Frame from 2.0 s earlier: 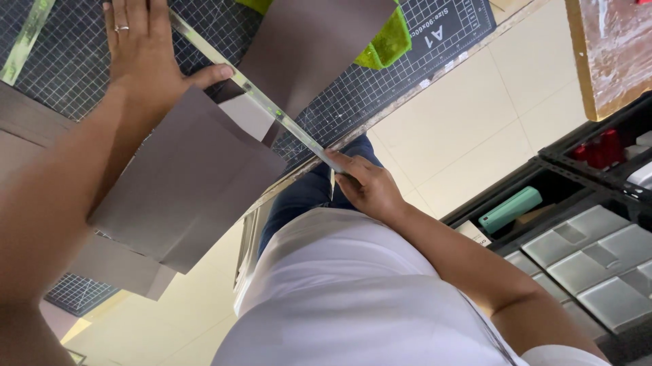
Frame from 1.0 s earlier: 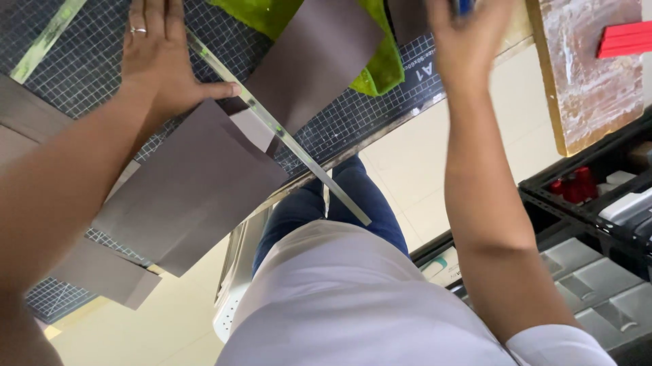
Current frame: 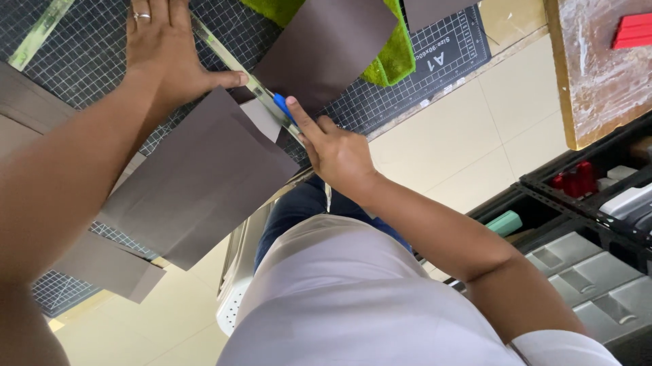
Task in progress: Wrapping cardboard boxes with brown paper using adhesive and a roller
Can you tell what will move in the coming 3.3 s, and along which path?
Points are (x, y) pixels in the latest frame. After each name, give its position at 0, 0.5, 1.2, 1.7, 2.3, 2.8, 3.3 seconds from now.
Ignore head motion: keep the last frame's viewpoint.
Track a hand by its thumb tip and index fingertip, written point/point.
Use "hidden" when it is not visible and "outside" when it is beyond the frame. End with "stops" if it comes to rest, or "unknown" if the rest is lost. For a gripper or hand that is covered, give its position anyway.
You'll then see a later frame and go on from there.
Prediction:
metal L-square ruler: (252, 85) (254, 86) (205, 126) (205, 126) (264, 99) (224, 88) (179, 61)
blue utility knife: (287, 109) (320, 142) (374, 71) (399, 62) (430, 51) (321, 90) (218, 62)
bunch of brown paper sheets: (201, 177) (201, 177) (201, 177) (193, 189) (170, 215) (171, 214) (170, 219)
brown paper offcut: (326, 51) (326, 51) (323, 54) outside outside stops
left hand: (245, 78)/outside (245, 78)/outside (191, 87)/(193, 45) (144, 208)/(145, 203) (121, 252)/(123, 249) (127, 226)/(126, 226) (126, 234)/(120, 242)
right hand: (301, 135)/(293, 103) (346, 178)/(307, 137) (338, 100)/(360, 92) unknown

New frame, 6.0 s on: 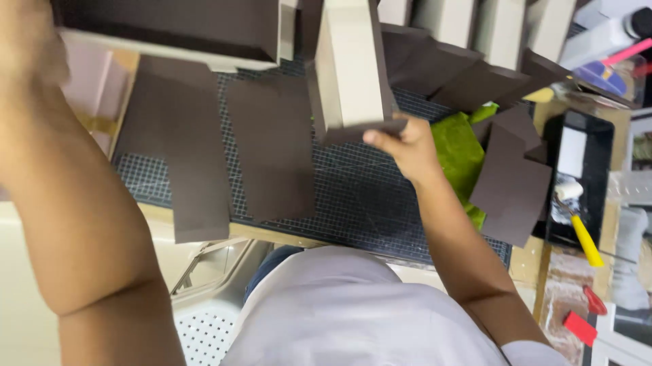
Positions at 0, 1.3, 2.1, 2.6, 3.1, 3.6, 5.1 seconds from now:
cream cardboard box with brown lining: (354, 69) (228, 90) (275, 142) (310, 179) (395, 293) (435, 365) outside
right hand: (367, 140)/(375, 132) (276, 150)/(273, 121) (283, 189)/(270, 175) (340, 293)/(329, 290) (453, 362)/(470, 333) outside outside

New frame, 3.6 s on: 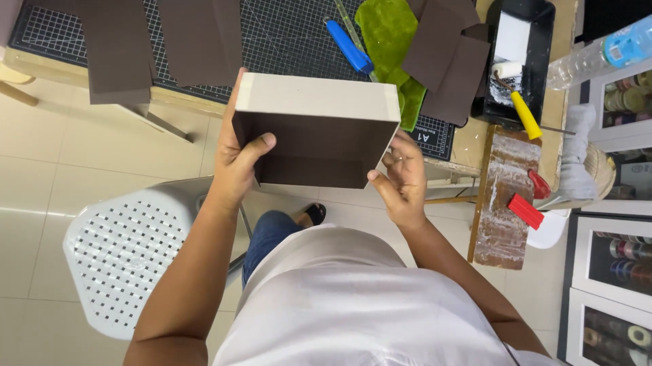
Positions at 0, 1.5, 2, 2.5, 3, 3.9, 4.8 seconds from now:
cream cardboard box with brown lining: (316, 130) (460, 305) (511, 328) (474, 327) (517, 268) (519, 256) (514, 242)
glue roller with yellow handle: (520, 102) hidden hidden hidden hidden (525, 101) (528, 42)
left hand: (273, 134)/(243, 77) (432, 346)/(428, 324) (473, 310)/(455, 274) (448, 284)/(416, 276) (496, 283)/(500, 253) (495, 270)/(492, 218) (485, 257)/(492, 207)
right hand: (373, 171)/(390, 141) (470, 307)/(462, 302) outside/(537, 349) (509, 345)/(504, 323) (518, 282)/(523, 256) (544, 141)/(561, 123) (547, 48)/(547, 31)

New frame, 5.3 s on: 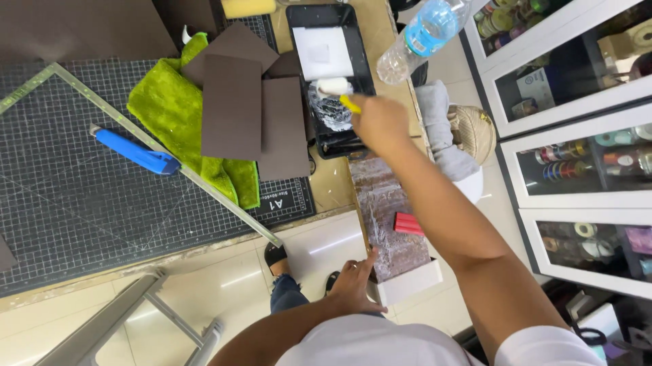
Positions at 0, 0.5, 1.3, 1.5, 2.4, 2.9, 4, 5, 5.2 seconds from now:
glue roller with yellow handle: (347, 103) (347, 115) (459, 261) (496, 315) (452, 321) (457, 319) (470, 311) (508, 305) (480, 314)
left hand: (387, 312)/(375, 246) (386, 312)/(370, 247) (390, 302)/(362, 257) (395, 299)/(374, 267) (398, 300)/(380, 280) (394, 297)/(379, 278) (395, 297)/(383, 280) stops
right hand: (358, 113)/(352, 95) (356, 127)/(349, 109) (476, 277)/(468, 256) (511, 320)/(503, 311) (472, 322)/(462, 319) (472, 321)/(463, 319) (488, 312)/(481, 310) (523, 309)/(517, 306) (503, 316)/(495, 313)

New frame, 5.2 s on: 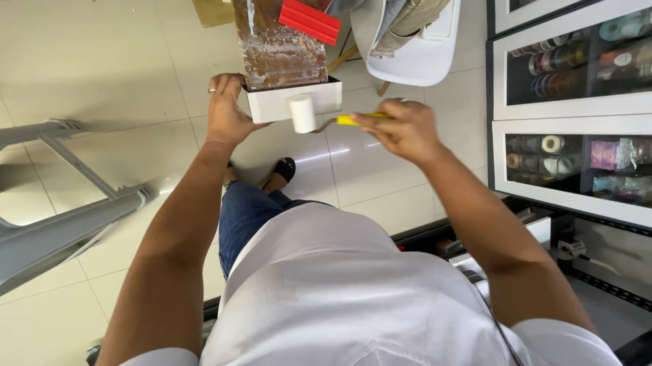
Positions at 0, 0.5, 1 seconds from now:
glue roller with yellow handle: (344, 120) (380, 121) (388, 107)
right hand: (372, 125)/(362, 119) (396, 127)/(389, 121) (403, 117)/(397, 106)

